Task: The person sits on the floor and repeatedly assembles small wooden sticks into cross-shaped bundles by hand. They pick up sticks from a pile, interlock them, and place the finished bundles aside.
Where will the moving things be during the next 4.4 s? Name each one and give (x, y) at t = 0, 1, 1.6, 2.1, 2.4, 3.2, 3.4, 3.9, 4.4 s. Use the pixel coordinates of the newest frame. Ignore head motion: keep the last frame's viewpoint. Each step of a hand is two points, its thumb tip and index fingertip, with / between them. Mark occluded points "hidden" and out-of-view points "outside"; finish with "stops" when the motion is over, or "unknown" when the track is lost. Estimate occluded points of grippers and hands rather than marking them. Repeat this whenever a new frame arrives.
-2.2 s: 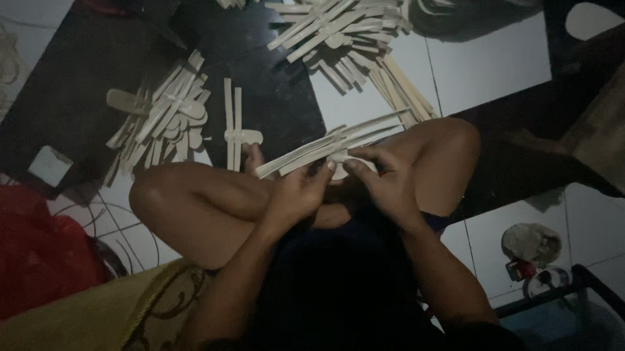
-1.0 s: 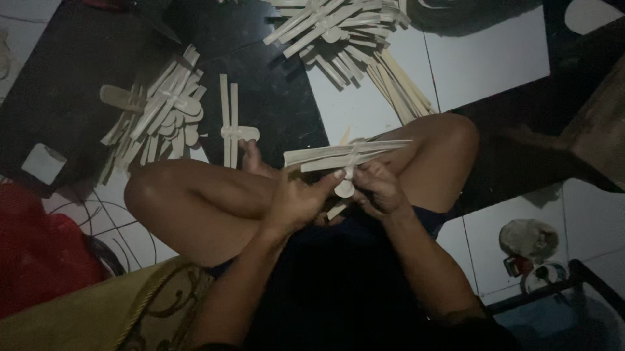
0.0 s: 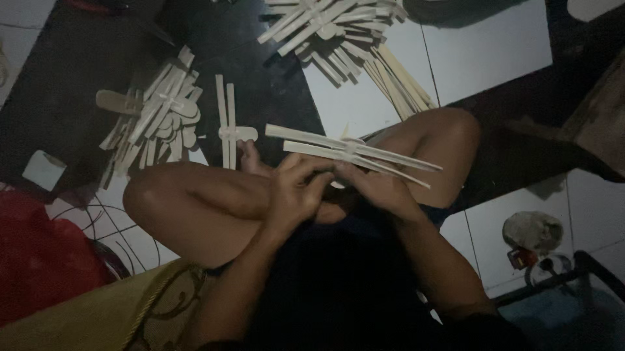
woven wooden stick bundle: (347, 152) (327, 147) (320, 145) (315, 143) (311, 138) (296, 90) stops
woven wooden stick bundle: (229, 131) (229, 131) (229, 131) (229, 131) (229, 131) (243, 122) (221, 118) (265, 129) (312, 144)
thin flat wooden strip: hidden hidden hidden hidden hidden hidden hidden (407, 75) (344, 180)
left hand: (329, 173)/(333, 162) (325, 171)/(327, 155) (314, 167)/(322, 157) (311, 153)/(310, 139) (314, 148)/(315, 137) (248, 129)/(219, 115) (227, 115)/(218, 115) (256, 114)/(262, 104) (316, 174)/(250, 152)
right hand: (341, 164)/(337, 152) (347, 169)/(345, 159) (360, 169)/(355, 156) (356, 154)/(353, 143) (362, 148)/(354, 138) (374, 103)/(381, 100) (381, 94)/(384, 90) (406, 79)/(411, 72) (336, 149)/(335, 148)

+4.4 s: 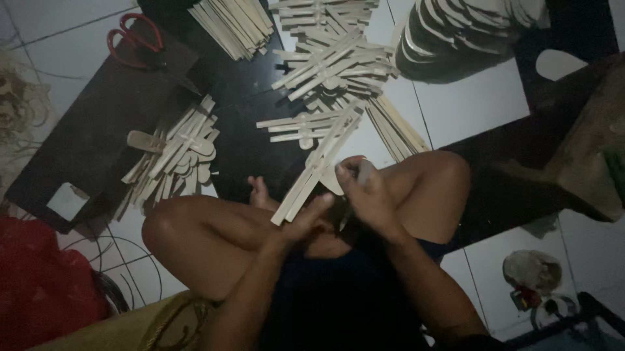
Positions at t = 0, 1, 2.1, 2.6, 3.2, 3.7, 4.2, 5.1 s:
woven wooden stick bundle: (320, 164) (325, 156) (336, 158) (339, 169) (339, 165) (348, 163) (355, 176) (350, 163)
thin flat wooden strip: (349, 200) (375, 173) (356, 175) (361, 181) (355, 176) (356, 201) (363, 174) (357, 196)
left hand: (322, 193)/(261, 172) (327, 173)/(326, 161) (337, 176)/(338, 164) (341, 187)/(339, 176) (338, 178)/(337, 166) (337, 179)/(338, 169) (348, 187)/(347, 177) (337, 178)/(335, 173)
right hand: (341, 171)/(340, 170) (347, 182)/(342, 166) (352, 178)/(352, 175) (354, 183)/(350, 167) (352, 176)/(348, 167) (352, 176)/(348, 172) (356, 186)/(350, 181) (349, 179)/(346, 162)

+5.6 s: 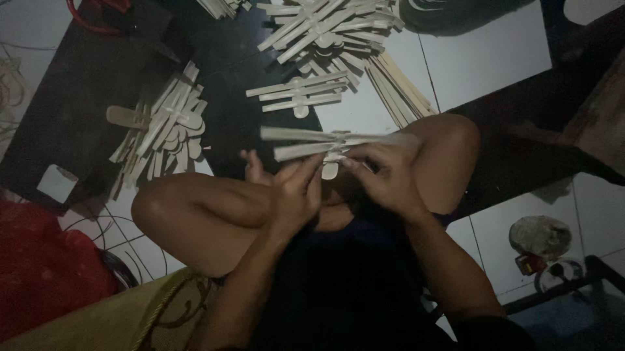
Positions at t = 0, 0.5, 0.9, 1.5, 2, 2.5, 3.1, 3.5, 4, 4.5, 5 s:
woven wooden stick bundle: (335, 148) (341, 147) (340, 148) (345, 144) (346, 154) (353, 146) (355, 147) (358, 150) (332, 144) (329, 147) (327, 108)
left hand: (319, 168)/(323, 151) (325, 165)/(321, 154) (332, 170)/(330, 158) (322, 169)/(330, 156) (335, 164)/(338, 166) (328, 164)/(329, 160) (328, 168)/(331, 162) (301, 172)/(303, 171) (305, 153)/(320, 151) (326, 166)/(327, 154) (310, 158)/(290, 136)
right hand: (346, 164)/(343, 155) (359, 165)/(365, 152) (355, 164)/(358, 155) (352, 166)/(342, 165) (344, 169)/(337, 167) (354, 152)/(345, 150) (348, 156)/(344, 147) (354, 155)/(348, 155) (350, 147)/(335, 153) (349, 150)/(338, 155) (348, 115)/(346, 119)

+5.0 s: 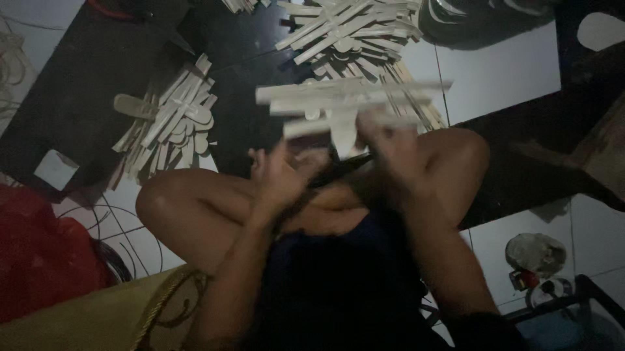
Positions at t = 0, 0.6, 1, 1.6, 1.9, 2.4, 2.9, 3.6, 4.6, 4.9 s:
woven wooden stick bundle: (342, 109) (343, 82) stops
woven wooden stick bundle: (182, 105) (182, 105) (178, 98) (182, 90) (246, 126) (326, 165) (334, 167) (353, 169) (368, 176) (369, 173)
thin flat wooden strip: hidden hidden (419, 89) (412, 139) (356, 161) (392, 172) (393, 181) (364, 177) (366, 175) (368, 199)
left hand: (320, 158)/(302, 135) (234, 126)/(212, 105) (223, 112)/(198, 102) (178, 107)/(189, 106) (263, 147)/(258, 131) (334, 166)/(338, 158) (335, 172)/(329, 169) (343, 177)/(351, 172) (340, 182)/(347, 156) (342, 177)/(339, 169)
right hand: (365, 119)/(361, 122) (391, 105)/(394, 101) (422, 95)/(425, 89) (412, 135)/(405, 124) (359, 164)/(356, 154) (361, 180)/(352, 164) (352, 181)/(353, 168) (360, 181)/(356, 175) (357, 175)/(355, 159) (360, 179)/(353, 172)

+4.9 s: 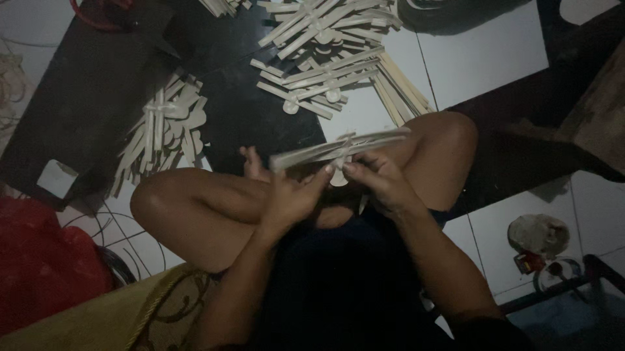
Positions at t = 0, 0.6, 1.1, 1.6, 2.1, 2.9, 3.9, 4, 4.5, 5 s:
woven wooden stick bundle: (342, 153) (344, 154) (342, 145) (335, 145) (349, 145) (360, 147) (334, 140) (329, 140) (327, 137) (322, 140)
left hand: (331, 167)/(328, 159) (334, 169)/(332, 157) (335, 169)/(329, 151) (332, 167)/(328, 156) (331, 166)/(333, 155) (321, 169)/(311, 156) (333, 159)/(337, 146) (332, 161)/(334, 148) (324, 157)/(332, 148) (322, 159)/(316, 153)
right hand: (350, 168)/(343, 162) (347, 169)/(344, 160) (356, 167)/(353, 158) (348, 165)/(346, 152) (349, 171)/(344, 161) (352, 161)/(345, 163) (355, 151)/(351, 148) (350, 154)/(347, 154) (373, 147)/(353, 152) (368, 151)/(354, 151)

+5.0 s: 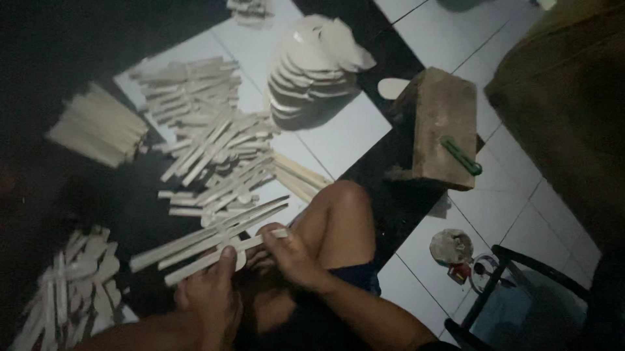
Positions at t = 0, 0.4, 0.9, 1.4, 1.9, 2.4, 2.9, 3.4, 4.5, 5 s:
woven wooden stick bundle: (223, 240) (204, 208) stops
woven wooden stick bundle: hidden hidden hidden (131, 310) (176, 260) (229, 250) (211, 248) (213, 250) (248, 270) (231, 243)
thin flat wooden strip: hidden hidden hidden (306, 186) (256, 227) (256, 249) (240, 254) (272, 247) (269, 244) (267, 248)
left hand: (231, 256)/(225, 252) (149, 241)/(140, 243) (333, 231)/(331, 214) (159, 258)/(150, 249) (137, 298)/(135, 288) (236, 257)/(241, 249) (225, 261)/(230, 251) (231, 259)/(234, 249) (256, 266)/(263, 255) (238, 259)/(237, 244)
right hand: (267, 232)/(256, 237) (260, 204)/(274, 181) (295, 195)/(298, 186) (301, 190)/(306, 183) (249, 235)/(240, 234) (262, 255)/(258, 250) (252, 253)/(240, 245) (248, 263)/(240, 251) (262, 253)/(256, 240) (261, 252)/(255, 244)

